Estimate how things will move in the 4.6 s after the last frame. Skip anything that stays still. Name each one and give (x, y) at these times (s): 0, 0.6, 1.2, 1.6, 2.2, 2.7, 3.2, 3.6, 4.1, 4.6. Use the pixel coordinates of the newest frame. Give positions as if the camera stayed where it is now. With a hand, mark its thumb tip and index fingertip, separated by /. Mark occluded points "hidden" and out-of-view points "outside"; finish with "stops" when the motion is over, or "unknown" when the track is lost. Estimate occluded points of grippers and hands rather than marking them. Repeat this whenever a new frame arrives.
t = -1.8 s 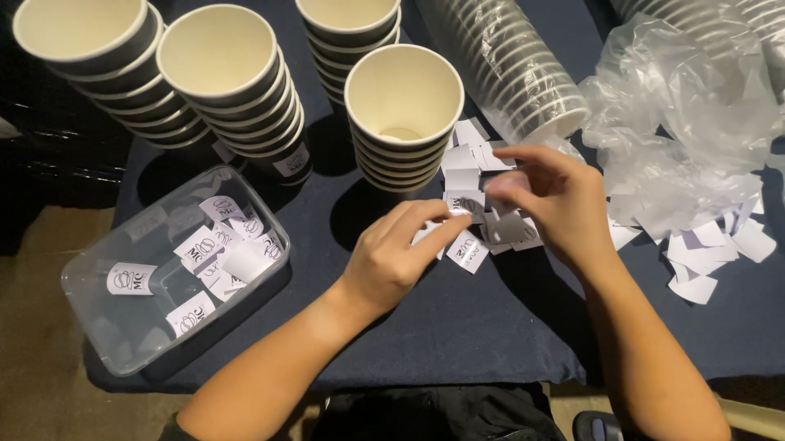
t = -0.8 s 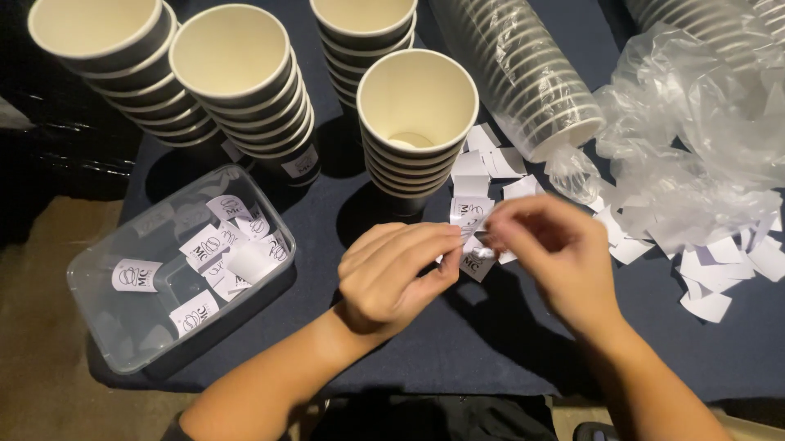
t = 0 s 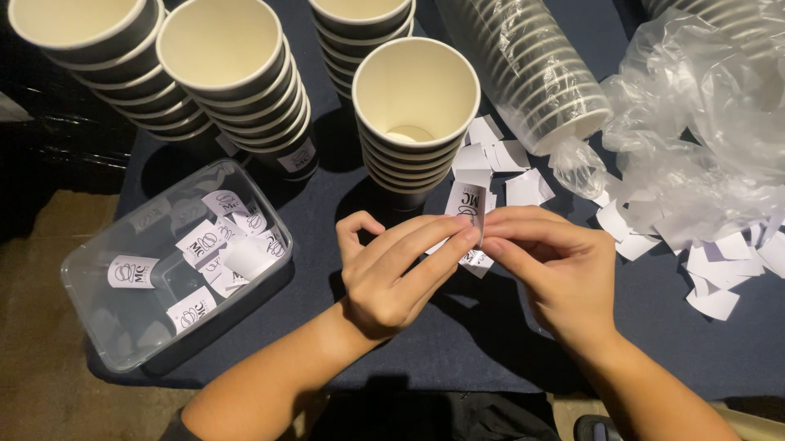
stack of black paper cups: (412, 125) (412, 125) (412, 125) (412, 125) (412, 125) (412, 125) (412, 125) (412, 125) (443, 130) (438, 134)
single black paper cup: hidden hidden hidden hidden hidden hidden hidden hidden (447, 208) (453, 226)
white MC logo sticker: (466, 206) (466, 205) (465, 206) (467, 205) (466, 201) (455, 246) (463, 218) (503, 194) (481, 227) (479, 231)
left hand: (458, 247)/(479, 233) (454, 248)/(484, 238) (450, 252)/(481, 239) (452, 253)/(482, 239) (461, 249)/(483, 233) (456, 249)/(467, 247) (446, 216)/(450, 211) (436, 196)/(350, 139) (430, 194)/(433, 148) (440, 216)/(427, 158)
right hand: (484, 240)/(484, 231) (483, 244)/(487, 235) (484, 244)/(487, 237) (484, 243)/(488, 236) (484, 237)/(487, 232) (517, 199)/(518, 204) (477, 224)/(479, 202) (522, 188)/(533, 181) (497, 222)/(545, 169) (490, 221)/(542, 198)

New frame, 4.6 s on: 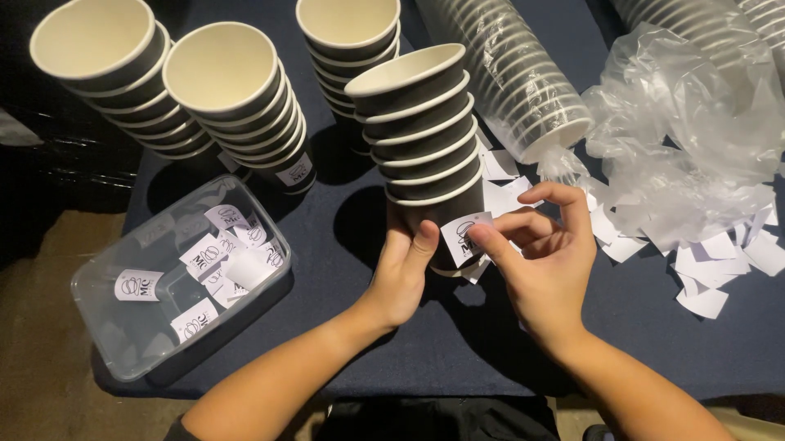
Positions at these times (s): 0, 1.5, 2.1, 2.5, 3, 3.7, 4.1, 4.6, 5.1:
stack of black paper cups: (420, 147) (420, 171) (511, 181) (677, 145) (525, 195) (505, 207) (532, 92) outside hidden
single black paper cup: (442, 233) (433, 253) (473, 257) (498, 274) (311, 139) (506, 147) outside outside hidden
white MC logo sticker: (466, 238) (441, 253) (482, 276) (489, 306) (335, 174) hidden hidden hidden hidden
stack of black paper cups: (347, 59) (347, 59) (347, 59) (347, 59) (347, 59) (347, 59) (347, 59) (347, 59) outside
left hand: (428, 224)/(416, 169) (443, 244)/(422, 206) (487, 296)/(450, 174) (487, 335)/(484, 225) (366, 209)/(315, 160) (507, 238)/(457, 133) (356, 177)/(305, 120) (310, 150)/(171, 104) (294, 116)/(157, 105)
right hand: (476, 228)/(525, 204) (478, 234)/(483, 203) (481, 241)/(526, 156) (741, 166)/(610, 102) (510, 258)/(513, 153) (456, 258)/(550, 150) (440, 172)/(600, 33) (273, 18)/outside outside

